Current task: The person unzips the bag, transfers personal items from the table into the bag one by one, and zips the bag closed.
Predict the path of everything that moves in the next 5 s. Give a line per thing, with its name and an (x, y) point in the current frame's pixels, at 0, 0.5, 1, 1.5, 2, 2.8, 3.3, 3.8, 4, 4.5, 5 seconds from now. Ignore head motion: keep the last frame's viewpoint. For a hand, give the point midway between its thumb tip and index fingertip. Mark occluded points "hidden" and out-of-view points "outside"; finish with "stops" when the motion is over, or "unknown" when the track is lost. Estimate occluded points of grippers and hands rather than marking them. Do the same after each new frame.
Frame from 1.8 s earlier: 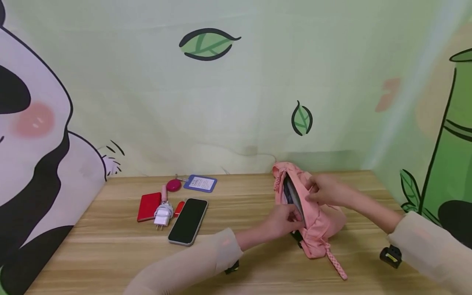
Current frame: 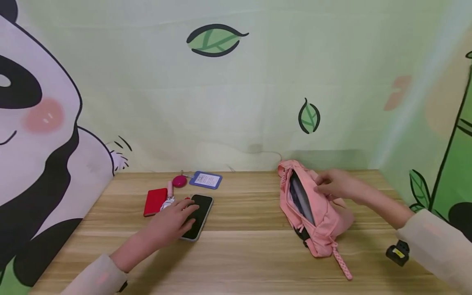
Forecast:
black smartphone: (196, 217) (196, 216) (196, 217) (196, 217) (198, 217) (205, 213) (219, 211) (246, 207) (254, 206) (272, 201) (295, 201)
left hand: (198, 209) (203, 208) (204, 208) (205, 208) (206, 208) (209, 210) (224, 209) (247, 204) (254, 204) (269, 199) (290, 202)

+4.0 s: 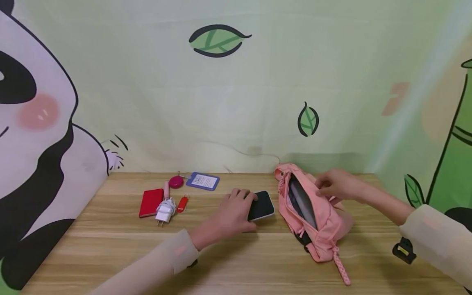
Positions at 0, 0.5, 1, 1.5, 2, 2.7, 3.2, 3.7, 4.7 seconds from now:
black smartphone: (253, 208) (270, 203) (293, 203) (295, 201) (296, 208) (298, 207) (303, 201) stops
left hand: (253, 206) (267, 201) (288, 205) (287, 208) (287, 203) (280, 203) (293, 204) (295, 209) (276, 204)

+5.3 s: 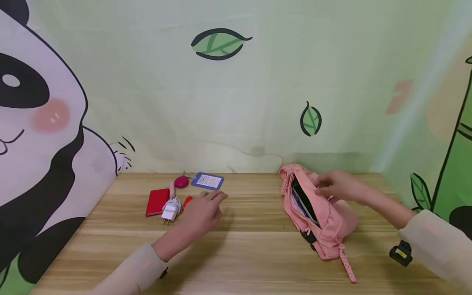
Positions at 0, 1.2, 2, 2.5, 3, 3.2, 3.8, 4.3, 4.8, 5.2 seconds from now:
red card holder: (158, 202) (159, 200) (158, 201) (158, 202) (156, 201) (155, 194) (188, 187) (198, 188) (207, 187) (220, 188)
left hand: (222, 198) (163, 197) (164, 196) (162, 194) (162, 195) (162, 191) (191, 184) (200, 185) (209, 187) (221, 185)

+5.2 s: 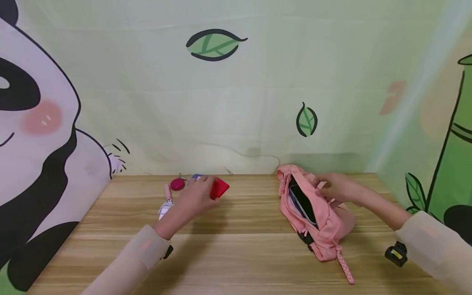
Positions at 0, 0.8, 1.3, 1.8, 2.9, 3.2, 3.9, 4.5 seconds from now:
red card holder: (217, 189) (261, 199) (281, 203) (299, 202) (298, 199) (301, 199) (301, 197) hidden
left hand: (217, 187) (257, 197) (277, 201) (289, 203) (285, 199) (287, 201) (288, 197) (283, 189)

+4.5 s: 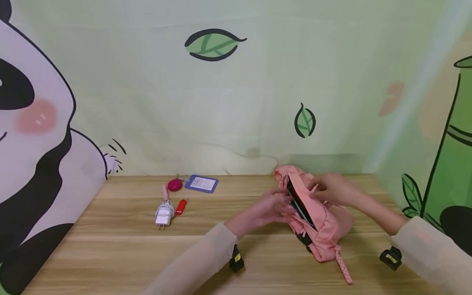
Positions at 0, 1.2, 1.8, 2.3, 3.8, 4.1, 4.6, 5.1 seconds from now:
left hand: (281, 190) (276, 176) (273, 195) (268, 205) (277, 228) (276, 227) (277, 228) (297, 252)
right hand: (300, 189) (281, 177) (275, 179) (280, 184) (280, 197) (286, 202) (287, 210) unknown

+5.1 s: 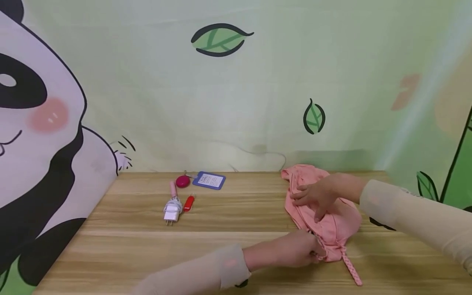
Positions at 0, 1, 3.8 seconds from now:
left hand: (305, 251) (300, 233) (331, 197)

